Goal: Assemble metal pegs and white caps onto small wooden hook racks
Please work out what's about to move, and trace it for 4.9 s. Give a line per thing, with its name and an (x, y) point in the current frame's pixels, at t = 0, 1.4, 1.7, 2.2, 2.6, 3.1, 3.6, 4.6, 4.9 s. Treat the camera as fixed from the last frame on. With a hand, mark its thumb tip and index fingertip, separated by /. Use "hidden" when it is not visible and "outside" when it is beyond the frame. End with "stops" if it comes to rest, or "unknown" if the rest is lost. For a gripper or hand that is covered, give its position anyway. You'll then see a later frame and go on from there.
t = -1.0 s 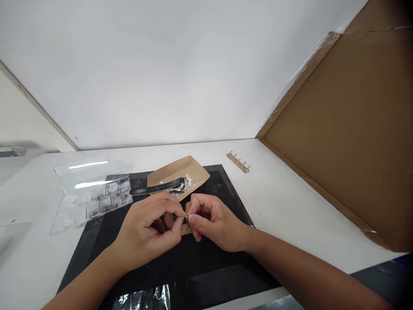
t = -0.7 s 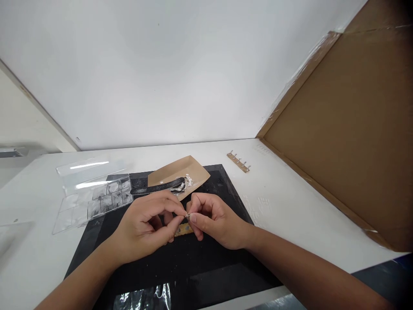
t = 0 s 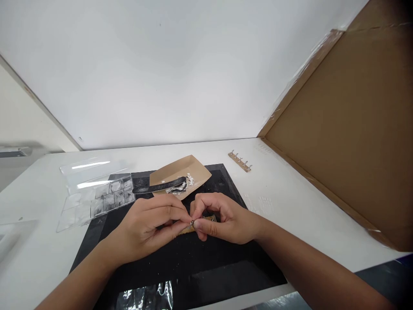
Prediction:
small metal peg: (192, 223) (190, 209) stops
left hand: (183, 221)/(194, 223) (182, 210)/(187, 210) (183, 209)/(187, 210) (185, 211)/(187, 211) (185, 211)/(187, 212) (185, 212)/(188, 212) (185, 211)/(188, 212) (184, 212)/(186, 216) (184, 212)/(189, 213)
right hand: (194, 228)/(198, 226) (188, 209)/(197, 214) (188, 209)/(198, 214) (189, 211)/(197, 215) (189, 211)/(197, 216) (190, 214)/(199, 217) (190, 211)/(198, 216) (186, 217)/(194, 218) (190, 210)/(198, 216)

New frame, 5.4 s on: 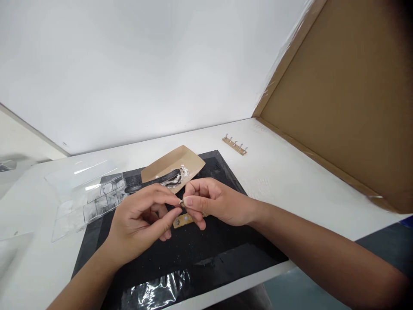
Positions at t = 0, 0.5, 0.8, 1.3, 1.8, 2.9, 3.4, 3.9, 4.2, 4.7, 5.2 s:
small metal peg: (182, 203) (180, 200) (180, 200) (179, 203) (181, 203) (216, 156) (185, 212) (186, 213) (186, 215) (184, 212) (183, 209)
left hand: (175, 210)/(182, 203) (174, 207)/(179, 213) (172, 207)/(176, 213) (173, 209)/(177, 203) (173, 206)/(178, 201) (165, 200)/(173, 184) (179, 214)/(186, 207) (181, 215)/(186, 213) (180, 216)/(186, 214) (178, 212)/(183, 216) (176, 208)/(181, 215)
right hand: (183, 204)/(189, 208) (179, 206)/(187, 206) (179, 205)/(188, 207) (182, 206)/(184, 208) (180, 210)/(183, 206) (209, 162)/(216, 163) (184, 217)/(189, 217) (185, 218)/(187, 216) (183, 223)/(188, 218) (184, 219)/(188, 219) (183, 209)/(188, 218)

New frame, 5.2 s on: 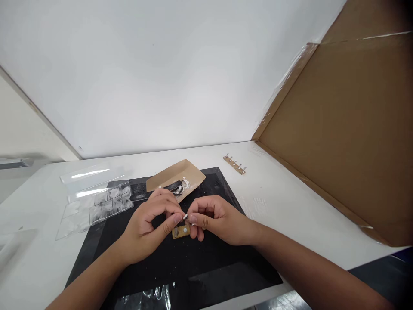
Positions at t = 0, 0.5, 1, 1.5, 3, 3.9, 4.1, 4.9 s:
right hand: (187, 217)/(189, 226) (188, 224)/(189, 227) (188, 221)/(187, 220) (187, 222)/(189, 227) (189, 220)/(191, 221) (189, 218)/(192, 220) (189, 219)/(194, 220) (189, 216)/(198, 223)

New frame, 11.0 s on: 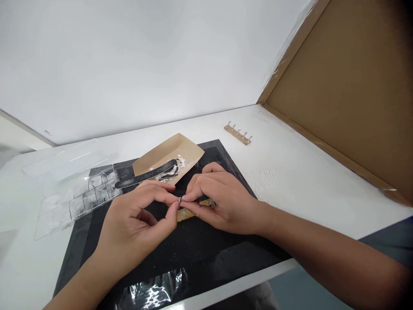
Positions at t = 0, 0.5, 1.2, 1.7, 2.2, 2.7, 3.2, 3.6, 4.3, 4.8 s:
left hand: (177, 206)/(179, 205) (177, 207)/(178, 209) (173, 208)/(177, 212) (170, 204)/(174, 205) (176, 209)/(180, 207) (175, 206)/(182, 208) (175, 204)/(178, 212) (173, 206)/(176, 214) (172, 209)/(179, 214) (177, 207)/(184, 214)

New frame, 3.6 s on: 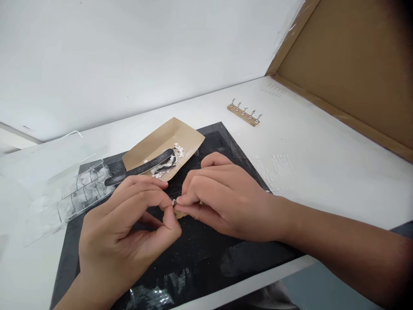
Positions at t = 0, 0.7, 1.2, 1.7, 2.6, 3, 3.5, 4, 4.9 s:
small metal peg: (174, 202) (174, 208) (176, 200) (176, 199) (183, 220) (179, 223) (184, 217) (188, 220) (175, 217)
left hand: (168, 206)/(171, 217) (166, 211)/(174, 217) (171, 209)/(179, 218) (172, 209)/(177, 207) (174, 221)/(177, 224) (170, 218)/(178, 219) (176, 218)/(176, 218) (176, 236)/(180, 234) (134, 195)/(120, 158)
right hand: (179, 202)/(191, 207) (178, 209)/(187, 209) (180, 204)/(186, 206) (181, 208)/(187, 206) (178, 231)/(193, 223) (174, 241)/(190, 223) (175, 238)/(180, 224) (179, 248)/(178, 228) (177, 202)/(183, 188)

